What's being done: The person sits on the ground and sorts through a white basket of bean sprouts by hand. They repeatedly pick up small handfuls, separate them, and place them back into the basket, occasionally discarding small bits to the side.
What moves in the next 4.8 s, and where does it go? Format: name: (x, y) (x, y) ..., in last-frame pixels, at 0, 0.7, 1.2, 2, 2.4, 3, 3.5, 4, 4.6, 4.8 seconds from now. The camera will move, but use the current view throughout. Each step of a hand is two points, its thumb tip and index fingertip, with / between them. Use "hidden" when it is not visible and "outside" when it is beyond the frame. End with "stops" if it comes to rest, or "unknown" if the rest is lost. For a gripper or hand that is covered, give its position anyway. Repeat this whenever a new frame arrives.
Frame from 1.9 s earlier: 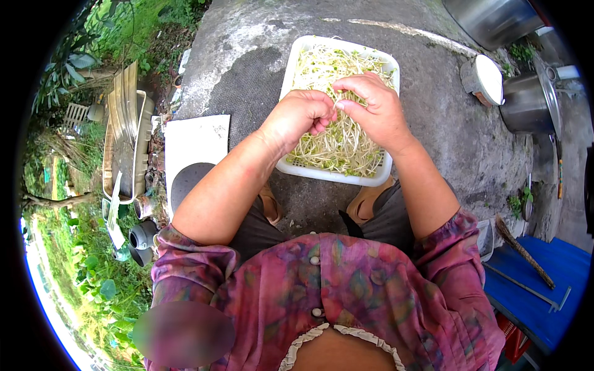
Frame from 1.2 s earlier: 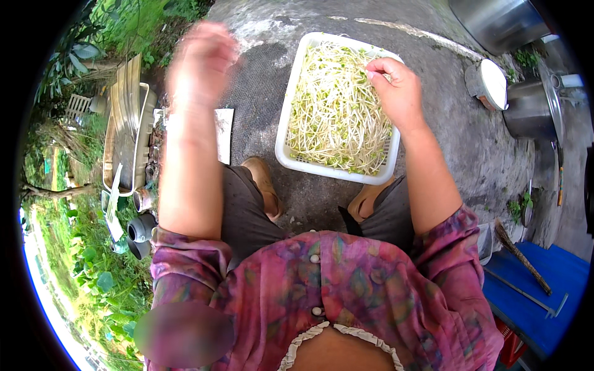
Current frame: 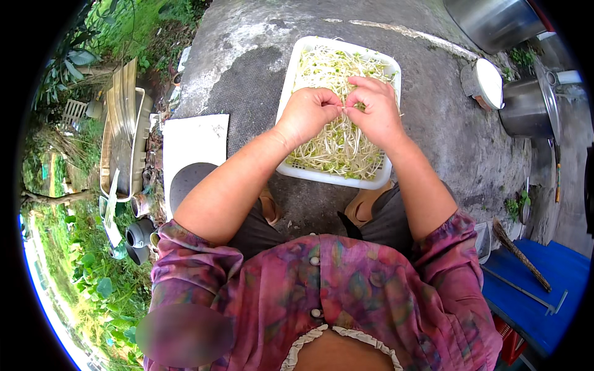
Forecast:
left hand: (339, 111)/(338, 111) (204, 47)/(203, 44) (152, 58)/(158, 55) (304, 84)/(307, 77) (327, 105)/(327, 104) (245, 49)/(249, 41) (199, 52)/(204, 46) (287, 79)/(290, 77) (321, 100)/(321, 104) (321, 101)/(321, 105)
right hand: (348, 109)/(351, 108) (371, 90)/(372, 89) (354, 87)/(353, 78) (345, 92)/(344, 91) (342, 103)/(343, 101) (363, 91)/(358, 90) (343, 79)/(339, 73) (333, 92)/(328, 88) (334, 100)/(333, 98) (336, 99)/(336, 98)

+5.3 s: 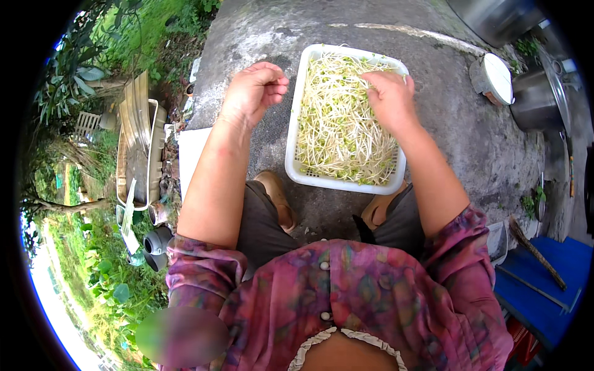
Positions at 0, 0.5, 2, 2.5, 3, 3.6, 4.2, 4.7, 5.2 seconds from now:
left hand: (279, 72)/(282, 71) (305, 81)/(310, 81) (121, 106)/(105, 107) (261, 71)/(266, 71) (306, 94)/(308, 92) (343, 108)/(347, 110) (335, 117)/(336, 121) (299, 89)/(303, 86) (179, 71)/(174, 63)
right hand: (369, 90)/(363, 78) (329, 117)/(329, 111) (371, 98)/(363, 89) (355, 113)/(353, 111) (356, 111)/(354, 112) (352, 113)/(354, 112) (349, 117)/(352, 116) (362, 95)/(358, 99) (356, 113)/(347, 101)

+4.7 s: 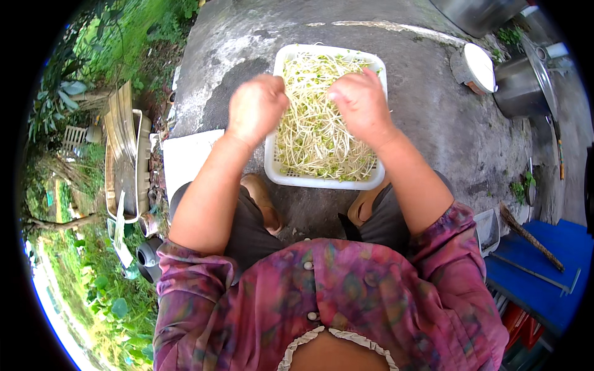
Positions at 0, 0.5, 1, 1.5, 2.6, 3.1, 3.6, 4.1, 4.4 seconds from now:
handful of bean sprouts: hidden hidden hidden (357, 133) (348, 75) (349, 90) hidden hidden hidden
left hand: (272, 91)/(276, 87) (155, 82)/(151, 73) (193, 73)/(192, 65) (212, 77)/(212, 68) (227, 83)/(227, 75) (229, 84)/(228, 75) (237, 85)/(234, 75) unknown
right hand: (335, 92)/(331, 96) (331, 110)/(321, 99) (349, 87)/(349, 83) (356, 140)/(320, 130) (358, 71)/(355, 59) (358, 98)/(345, 69) (342, 102)/(335, 72) (322, 154)/(313, 155) (321, 128)/(319, 135)

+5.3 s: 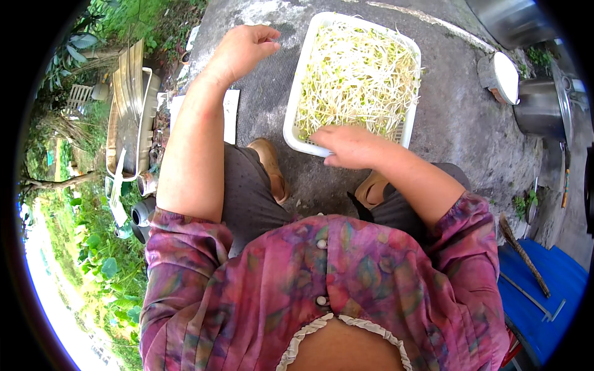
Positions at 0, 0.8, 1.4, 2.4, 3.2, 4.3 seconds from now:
left hand: (273, 46)/(273, 35) (272, 46)/(273, 35) (275, 46)/(275, 34) (326, 93)/(330, 86) (327, 71)/(331, 71) (291, 37)/(301, 35)
right hand: (329, 157)/(321, 141) (358, 102)/(354, 104) (333, 131)/(326, 129) (335, 111)/(337, 112) (351, 88)/(350, 86) (333, 147)/(332, 146)

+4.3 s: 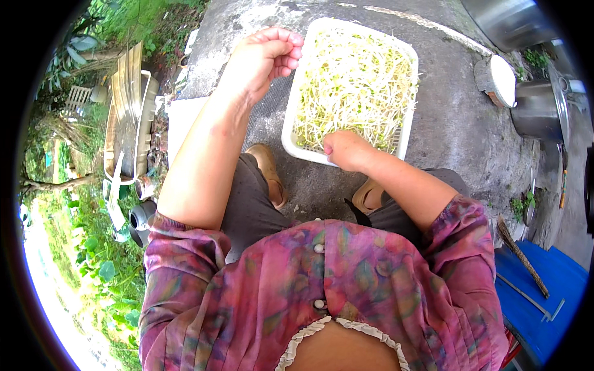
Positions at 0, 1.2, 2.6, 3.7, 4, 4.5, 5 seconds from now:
single bean sprout: hidden hidden hidden (374, 145) (379, 106) (365, 84) (357, 77)
left hand: (290, 44)/(300, 42) (339, 101)/(340, 105) (120, 72)/(119, 70) (292, 92)/(293, 81) (306, 99)/(309, 88) (355, 92)/(357, 94) (344, 86)/(350, 82)
right hand: (332, 153)/(330, 152) (346, 106)/(350, 100) (399, 68)/(395, 59) (372, 143)/(368, 145) (387, 103)/(379, 107) (384, 84)/(370, 79) (391, 74)/(379, 56)

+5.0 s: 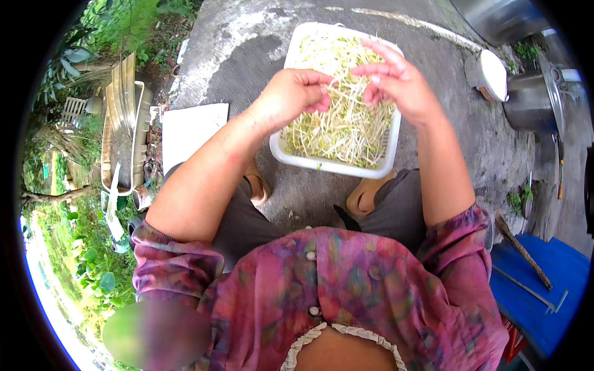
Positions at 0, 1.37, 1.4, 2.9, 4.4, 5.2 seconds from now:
single bean sprout: hidden hidden hidden hidden (375, 103) (320, 89)
left hand: (326, 90)/(333, 85) (322, 106)/(325, 95) (322, 106)/(324, 95) (323, 109)/(323, 96) (353, 122)/(360, 114) (307, 91)/(313, 94)
right hand: (373, 74)/(360, 57) (378, 150)/(373, 147) (378, 144)/(374, 142) (375, 155)/(374, 155) (380, 104)/(378, 104) (334, 79)/(328, 76)

